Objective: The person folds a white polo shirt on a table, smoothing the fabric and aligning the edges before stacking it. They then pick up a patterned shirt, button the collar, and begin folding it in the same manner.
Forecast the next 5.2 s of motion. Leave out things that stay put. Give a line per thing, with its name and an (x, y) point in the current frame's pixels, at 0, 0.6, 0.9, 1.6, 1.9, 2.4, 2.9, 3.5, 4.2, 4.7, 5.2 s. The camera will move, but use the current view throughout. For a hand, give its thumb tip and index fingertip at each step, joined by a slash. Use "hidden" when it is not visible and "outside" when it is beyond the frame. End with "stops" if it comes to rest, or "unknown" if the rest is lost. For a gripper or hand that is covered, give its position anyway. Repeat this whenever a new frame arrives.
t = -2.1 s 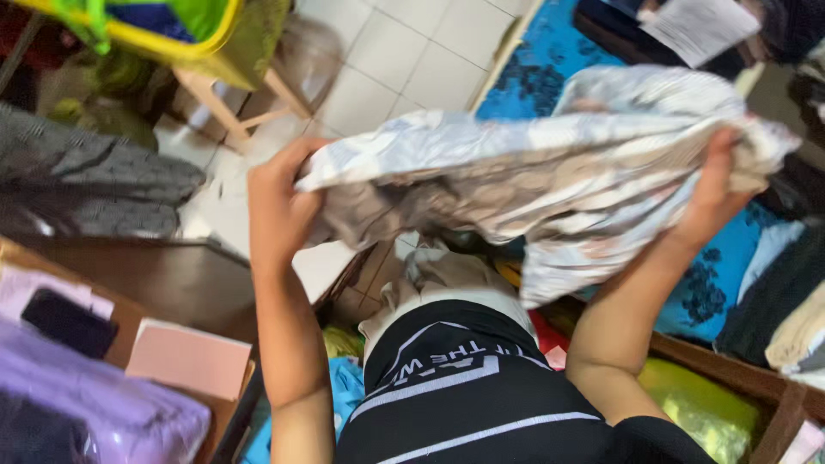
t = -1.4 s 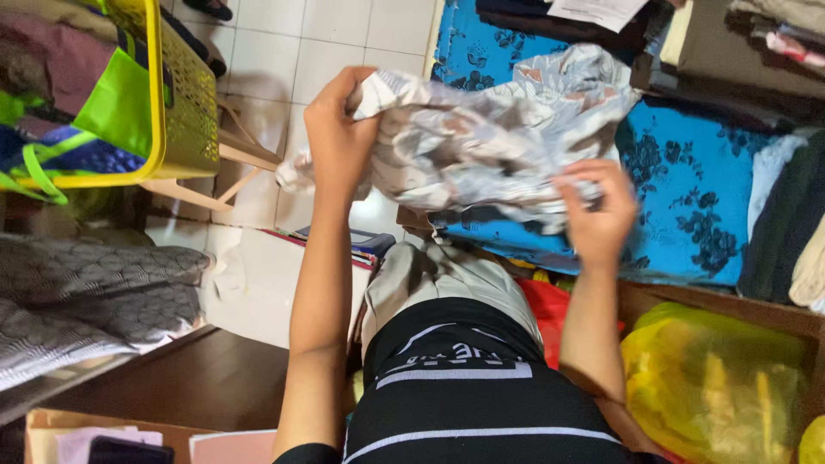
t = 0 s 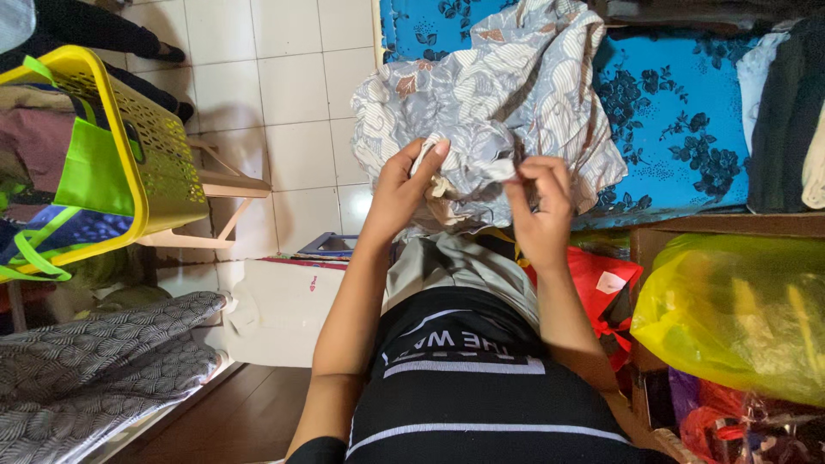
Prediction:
grey floral patterned button shirt: (490, 122) (477, 124) (471, 121) (471, 121) (471, 121) (479, 126) (464, 130) (458, 124) (505, 130) (514, 118) (510, 122)
small crumpled cream tissue: (440, 188) (440, 188) (440, 188) (406, 173) (326, 166) (342, 174) hidden hidden hidden hidden hidden
left hand: (443, 150)/(447, 164) (431, 179)/(435, 155) (411, 175)/(427, 157) (392, 172)/(390, 164) (337, 181)/(317, 144) (464, 138)/(457, 120) (333, 157)/(296, 137) (426, 148)/(428, 131) (457, 203)/(455, 182) (490, 180)/(496, 139) (425, 230)/(411, 159)
right hand: (507, 182)/(517, 176) (504, 136)/(519, 94) (486, 178)/(486, 162) (484, 177)/(481, 153) (501, 169)/(503, 145) (503, 192)/(509, 180) (524, 177)/(586, 135) (500, 190)/(512, 166) (615, 204)/(620, 174) (551, 196)/(586, 155) (663, 176)/(671, 166)

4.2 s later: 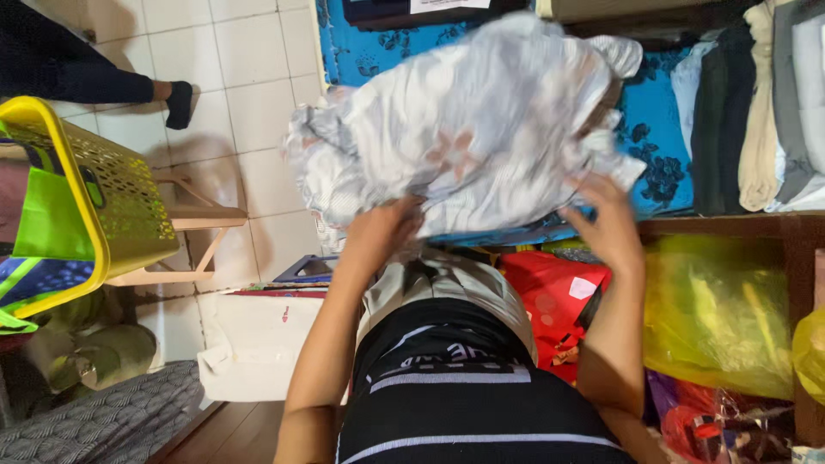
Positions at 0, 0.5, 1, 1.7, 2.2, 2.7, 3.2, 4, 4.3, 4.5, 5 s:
grey floral patterned button shirt: (467, 135) (473, 124) (472, 127) (465, 130) (462, 120) (448, 113) (446, 119) (475, 157) (468, 174) (481, 151) (456, 139)
left hand: (427, 212)/(423, 192) (459, 186)/(459, 146) (399, 242)/(376, 174) (320, 212)/(316, 208) (346, 70)/(309, 17) (379, 208)/(350, 182) (306, 171)/(314, 172) (429, 187)/(409, 173) (414, 162)/(402, 159) (410, 73)/(402, 74) (418, 101)/(400, 65)
right hand: (583, 197)/(584, 167) (518, 196)/(546, 153) (624, 166)/(631, 156) (594, 158)/(595, 146) (622, 27)/(641, 7) (533, 180)/(570, 154) (583, 136)/(586, 144) (495, 191)/(520, 179) (551, 178)/(560, 173) (587, 83)/(591, 95) (471, 81)/(466, 49)

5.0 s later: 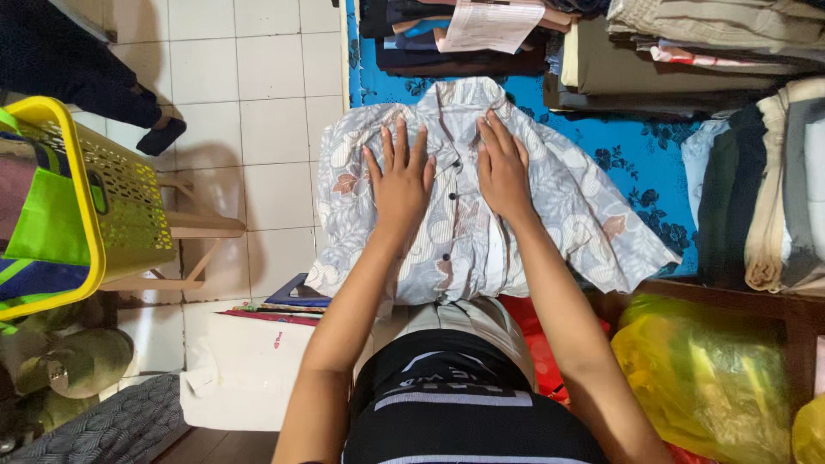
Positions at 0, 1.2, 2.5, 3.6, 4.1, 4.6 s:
left hand: (431, 161)/(419, 127) (446, 153)/(448, 132) (450, 149)/(441, 135) (444, 144)/(451, 113) (453, 150)/(457, 134) (448, 150)/(451, 137)
right hand: (481, 150)/(480, 122) (477, 136)/(484, 132) (456, 147)/(470, 158) (455, 154)/(466, 151) (457, 152)/(465, 141) (459, 149)/(468, 148)

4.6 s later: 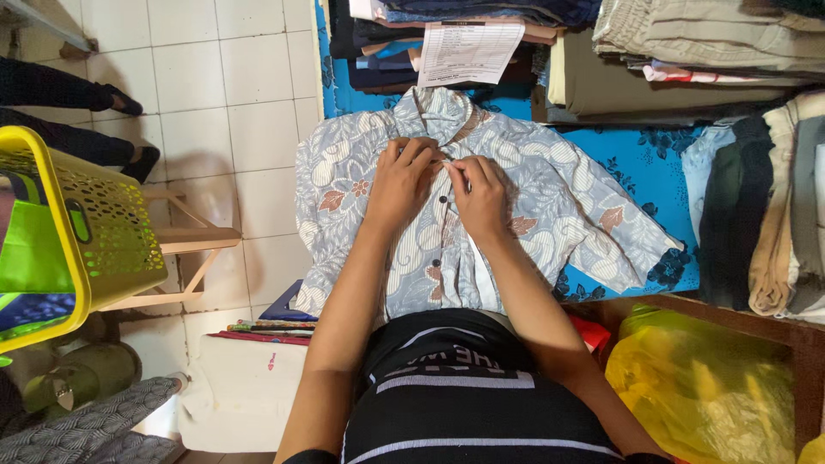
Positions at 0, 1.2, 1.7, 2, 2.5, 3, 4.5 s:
left hand: (438, 169)/(440, 156) (441, 175)/(440, 156) (440, 176)/(444, 157) (440, 176)/(445, 159) (444, 173)/(445, 158) (440, 174)/(442, 160) (437, 186)/(438, 174)
right hand: (449, 167)/(458, 166) (448, 167)/(452, 165) (447, 170)/(452, 169) (449, 170)/(455, 166) (450, 170)/(454, 168) (451, 173)/(456, 170) (448, 189)/(458, 173)

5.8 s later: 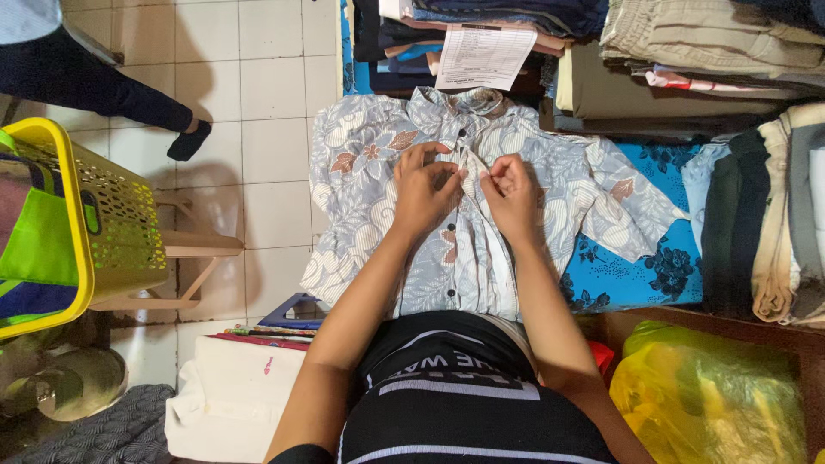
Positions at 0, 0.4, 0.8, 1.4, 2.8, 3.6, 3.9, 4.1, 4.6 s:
left hand: (463, 177)/(456, 173) (458, 176)/(458, 169) (450, 175)/(450, 167) (453, 172)/(449, 167) (452, 174)/(459, 162) stops
right hand: (480, 177)/(488, 171) (467, 179)/(470, 167) (470, 177)/(473, 168) (470, 173)/(472, 167) (458, 181)/(464, 171) stops

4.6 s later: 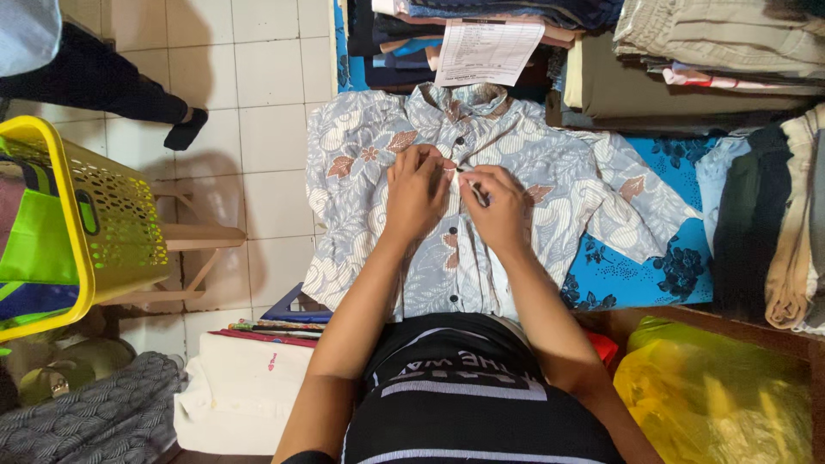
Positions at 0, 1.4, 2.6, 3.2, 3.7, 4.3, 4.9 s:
left hand: (450, 175)/(448, 165) (431, 156)/(413, 122) (456, 193)/(453, 186) (454, 195)/(453, 188) (447, 183)/(446, 182) (451, 199)/(446, 194) (445, 198)/(443, 195)
right hand: (461, 183)/(465, 173) (506, 158)/(512, 137) (480, 187)/(482, 174) (465, 211)/(476, 206) (469, 197)/(474, 190) (465, 196)/(471, 192) (461, 197)/(465, 191)

